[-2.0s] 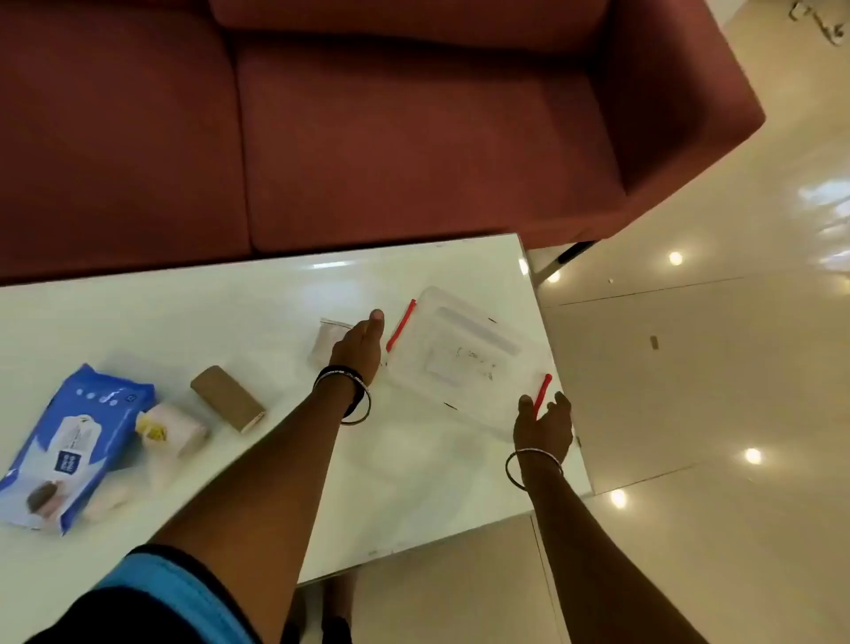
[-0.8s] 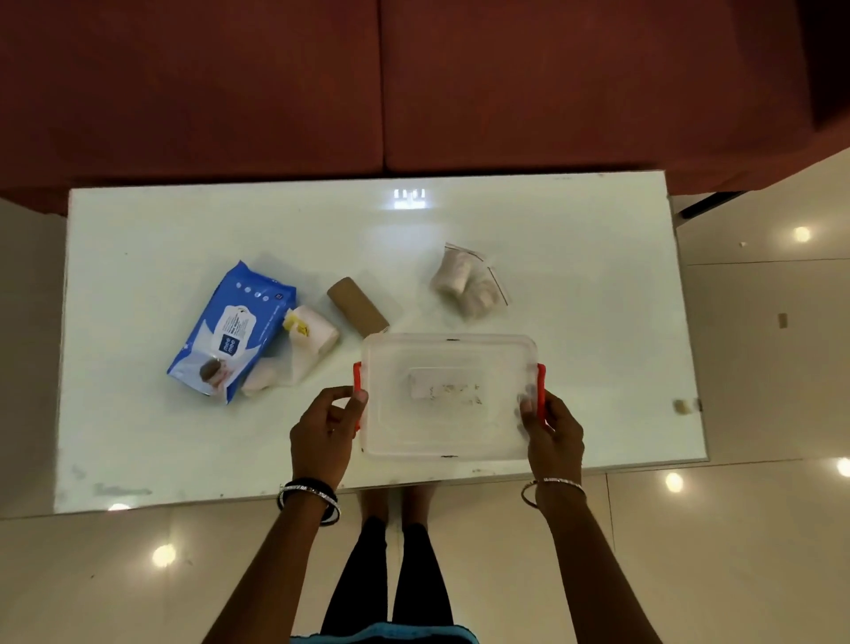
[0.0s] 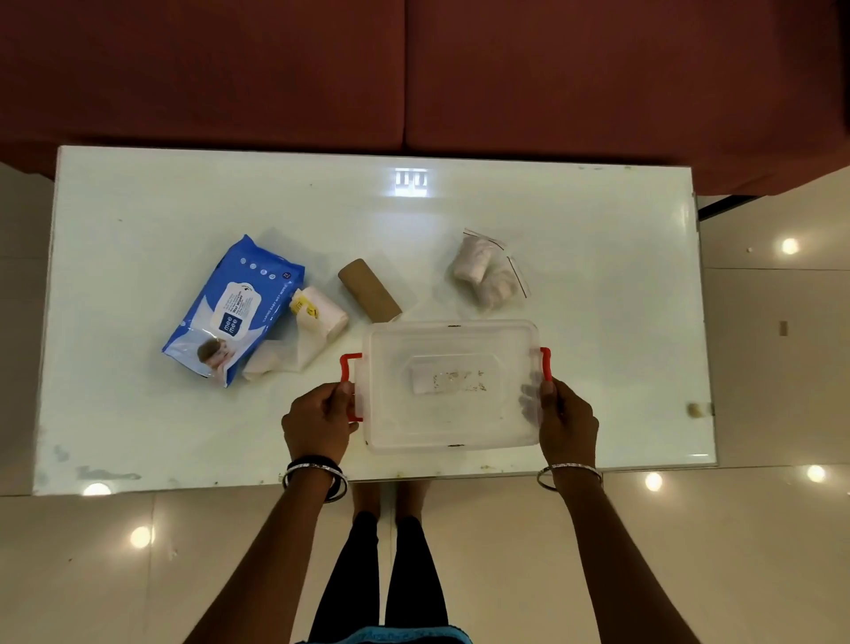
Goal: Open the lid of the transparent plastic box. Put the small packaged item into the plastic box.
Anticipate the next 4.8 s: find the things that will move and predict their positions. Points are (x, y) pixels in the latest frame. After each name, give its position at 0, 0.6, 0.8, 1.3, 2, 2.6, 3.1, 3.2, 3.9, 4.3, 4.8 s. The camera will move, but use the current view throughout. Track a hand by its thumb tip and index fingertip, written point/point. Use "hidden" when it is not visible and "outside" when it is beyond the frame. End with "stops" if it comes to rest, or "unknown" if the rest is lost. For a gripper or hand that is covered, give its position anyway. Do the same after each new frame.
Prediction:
transparent plastic lid: (453, 384) (456, 387) (456, 385) (456, 385) (578, 410) (632, 327) (602, 340) stops
small zip bag with white contents: (473, 258) (473, 258) (473, 258) (473, 258) (473, 258) (473, 258) (473, 258) (473, 258) (473, 258) (478, 250) (432, 233)
small zip bag with off-white contents: (498, 284) (498, 284) (498, 284) (498, 284) (498, 284) (498, 284) (498, 284) (498, 284) (498, 284) (501, 282) (524, 254)
left hand: (345, 384)/(349, 389) (354, 390)/(364, 385) (357, 392)/(367, 385) (358, 387)/(365, 387) (356, 390)/(367, 384) (355, 394)/(363, 385) (354, 394)/(363, 384) (354, 393)/(363, 383) (425, 239)/(422, 253) (494, 255)/(458, 247) (449, 248)/(415, 234)
right hand: (553, 382)/(535, 387) (559, 387)/(553, 375) (446, 364)/(444, 347) (337, 422)/(360, 360) (547, 463)/(577, 365) (645, 393)/(671, 392) (614, 431)/(614, 421) (623, 436)/(610, 420) (527, 279)/(541, 288) (494, 280)/(516, 293) (520, 265)/(536, 264)

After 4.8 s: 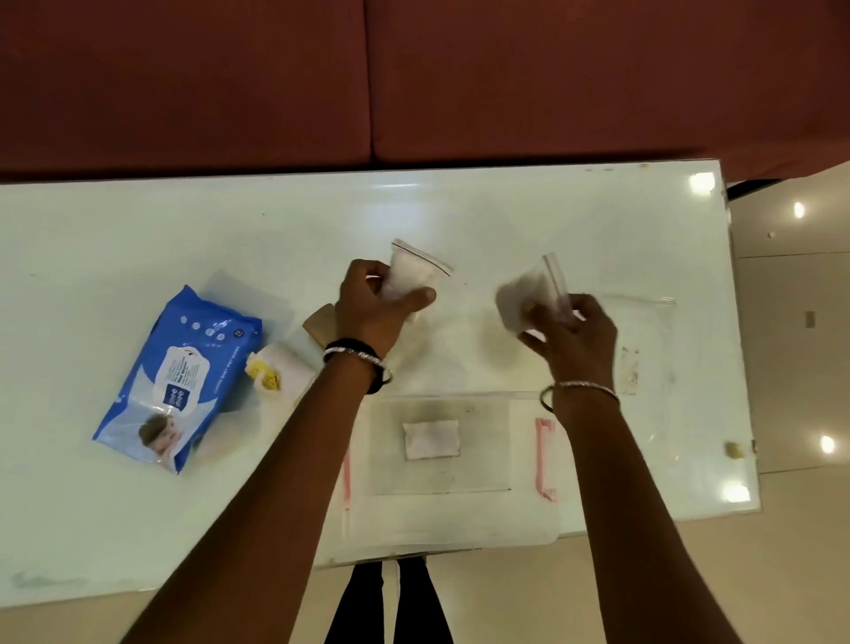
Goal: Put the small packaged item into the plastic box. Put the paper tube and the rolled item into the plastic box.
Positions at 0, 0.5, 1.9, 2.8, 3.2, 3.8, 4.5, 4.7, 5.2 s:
small zip bag with white contents: (413, 274) (293, 418) (437, 426) (431, 433) stops
small zip bag with off-white contents: (530, 297) (416, 465) (383, 441) stops
brown paper tube: (324, 328) (324, 328) (324, 328) (346, 338) (356, 314) (465, 452) (428, 465) (435, 465) (425, 466)
white roll with yellow label: (279, 372) (279, 372) (279, 372) (279, 372) (298, 369) (300, 394) (328, 512) (352, 523) (462, 496)
left hand: (436, 293)/(392, 276) (300, 425)/(295, 399) (349, 494)/(335, 466) (301, 390)/(244, 351) (313, 390)/(255, 333) (334, 420)/(273, 354) (361, 554)/(313, 475) (383, 573)/(337, 480) (437, 580)/(419, 474)
right hand: (525, 309)/(545, 307) (419, 462)/(425, 456) (437, 410)/(452, 412) (329, 361)/(360, 327) (327, 335)/(357, 312) (442, 514)/(468, 452) (423, 506)/(431, 468) (439, 482)/(448, 469) (445, 507)/(463, 479)

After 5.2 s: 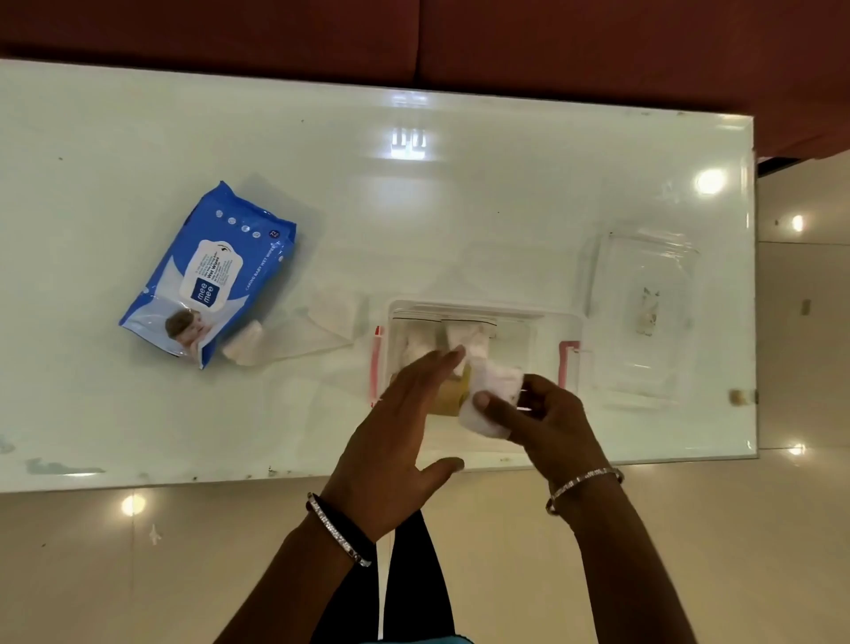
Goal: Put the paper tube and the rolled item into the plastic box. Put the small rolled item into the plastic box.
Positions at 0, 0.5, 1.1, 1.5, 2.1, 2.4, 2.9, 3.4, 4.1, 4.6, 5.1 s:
white roll with yellow label: (490, 397) (510, 342) (519, 345) stops
small white gauze roll: (244, 344) (244, 344) (244, 344) (248, 342) (245, 356) (243, 366) (271, 384) (272, 397) (295, 387) (306, 389) (317, 385)
left hand: (470, 460)/(463, 352) (386, 397)/(378, 353) (220, 355)/(222, 340) (253, 349)/(233, 329) (263, 361)/(241, 334) (264, 374)/(245, 339) (262, 417)/(262, 366) (257, 402)/(268, 368) (282, 397)/(289, 365) (279, 386)/(307, 365) (294, 388)/(308, 354)
right hand: (476, 402)/(490, 385) (492, 340)/(533, 344) (433, 345)/(429, 340) (322, 327)/(320, 325) (252, 329)/(255, 300) (257, 345)/(253, 331) (269, 385)/(284, 352) (302, 385)/(291, 361) (315, 397)/(315, 353) (328, 401)/(327, 371) (332, 383)/(332, 363)

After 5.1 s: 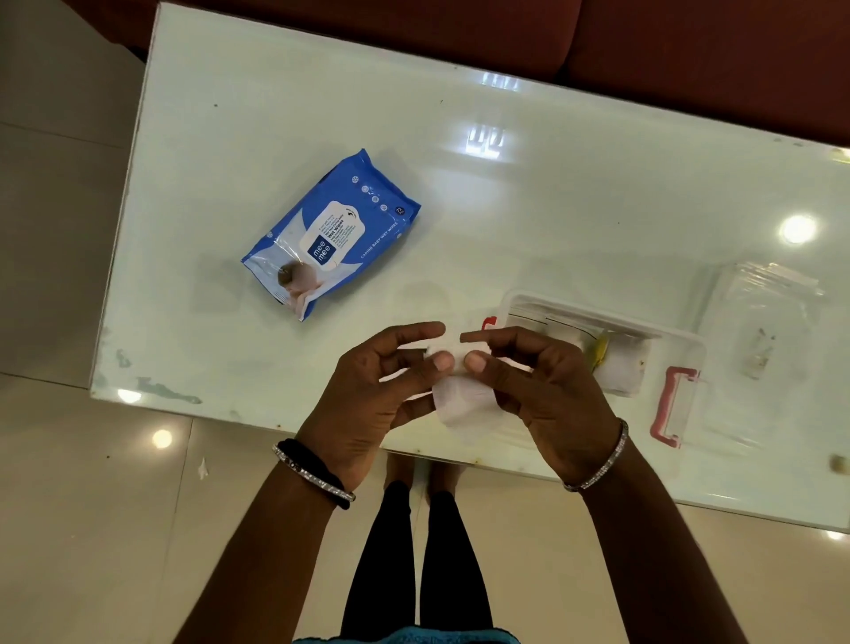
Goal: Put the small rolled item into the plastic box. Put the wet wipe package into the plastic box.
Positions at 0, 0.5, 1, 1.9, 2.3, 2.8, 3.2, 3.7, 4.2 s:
small white gauze roll: (458, 359) (464, 359) (468, 366) (500, 384) (584, 417) (587, 403) (572, 404) hidden hidden
left hand: (447, 357)/(446, 327) (454, 361)/(452, 334) (454, 355)/(459, 349) (502, 379)/(494, 358) (529, 408)/(530, 380) (497, 389)/(510, 359) (495, 388)/(510, 362) (332, 322)/(333, 311) (278, 274)/(293, 279)
right hand: (476, 359)/(466, 340) (491, 344)/(468, 330) (480, 379)/(469, 348) (514, 396)/(514, 382) (575, 439)/(580, 412) (578, 407)/(593, 411) (583, 409)/(591, 406) (485, 243)/(485, 260) (384, 169)/(389, 197)

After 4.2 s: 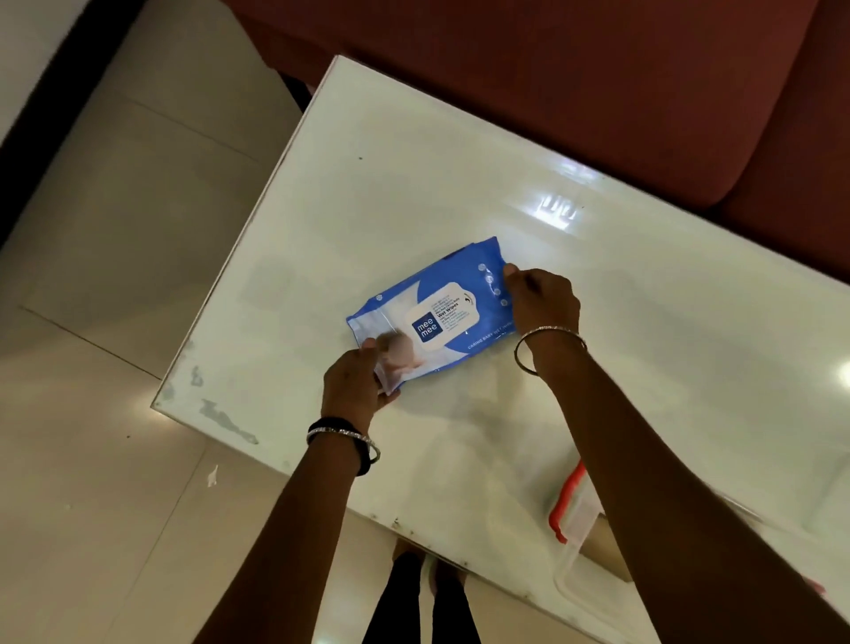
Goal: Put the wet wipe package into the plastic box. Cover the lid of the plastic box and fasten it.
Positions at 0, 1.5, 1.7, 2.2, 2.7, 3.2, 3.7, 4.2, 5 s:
transparent plastic lid: (834, 498) (834, 498) (834, 498) (834, 498) (834, 498) (834, 498) (834, 498) (849, 548) (740, 529)
blue wet wipe package: (437, 315) (678, 573) (705, 611) (704, 570) (681, 549) stops
left hand: (377, 341)/(388, 348) (584, 500)/(598, 510) (604, 530)/(605, 543) (638, 562)/(652, 509) (674, 582)/(727, 537) (671, 583)/(734, 542) (832, 561)/outside outside (759, 529)/(745, 490)
right hand: (514, 266)/(506, 291) (794, 634)/(788, 586) outside/(801, 637) (791, 609)/(777, 586) (733, 591)/(800, 587) (682, 584)/(772, 563) outside outside outside

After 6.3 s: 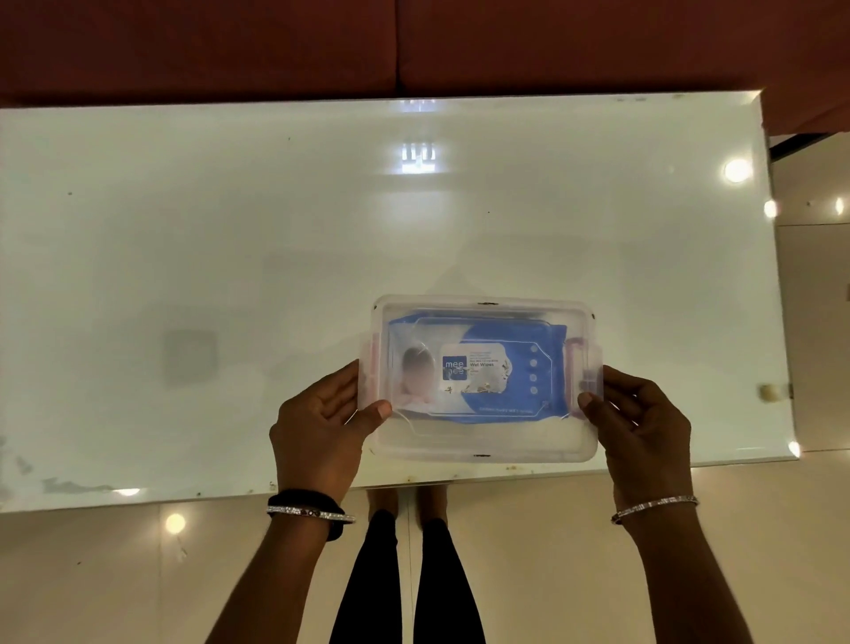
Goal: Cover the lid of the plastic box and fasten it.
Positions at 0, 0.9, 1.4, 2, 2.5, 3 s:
transparent plastic box with red latches: (478, 380) (480, 380) (480, 381) (483, 381) (415, 293) (409, 289)
transparent plastic lid: (483, 378) (483, 380) (483, 380) (484, 380) (413, 289) (407, 284)
blue wet wipe package: (477, 368) (477, 368) (477, 368) (477, 368) (415, 288) (410, 285)
left hand: (388, 408)/(358, 364) (389, 397)/(368, 380) (380, 402)/(352, 358) (383, 403)/(352, 360) (306, 319)/(273, 280) (309, 316)/(274, 280)
right hand: (583, 397)/(601, 374) (588, 396)/(572, 380) (588, 397)/(567, 385) (585, 398)/(598, 379) (526, 299)/(534, 282) (509, 290)/(530, 269)

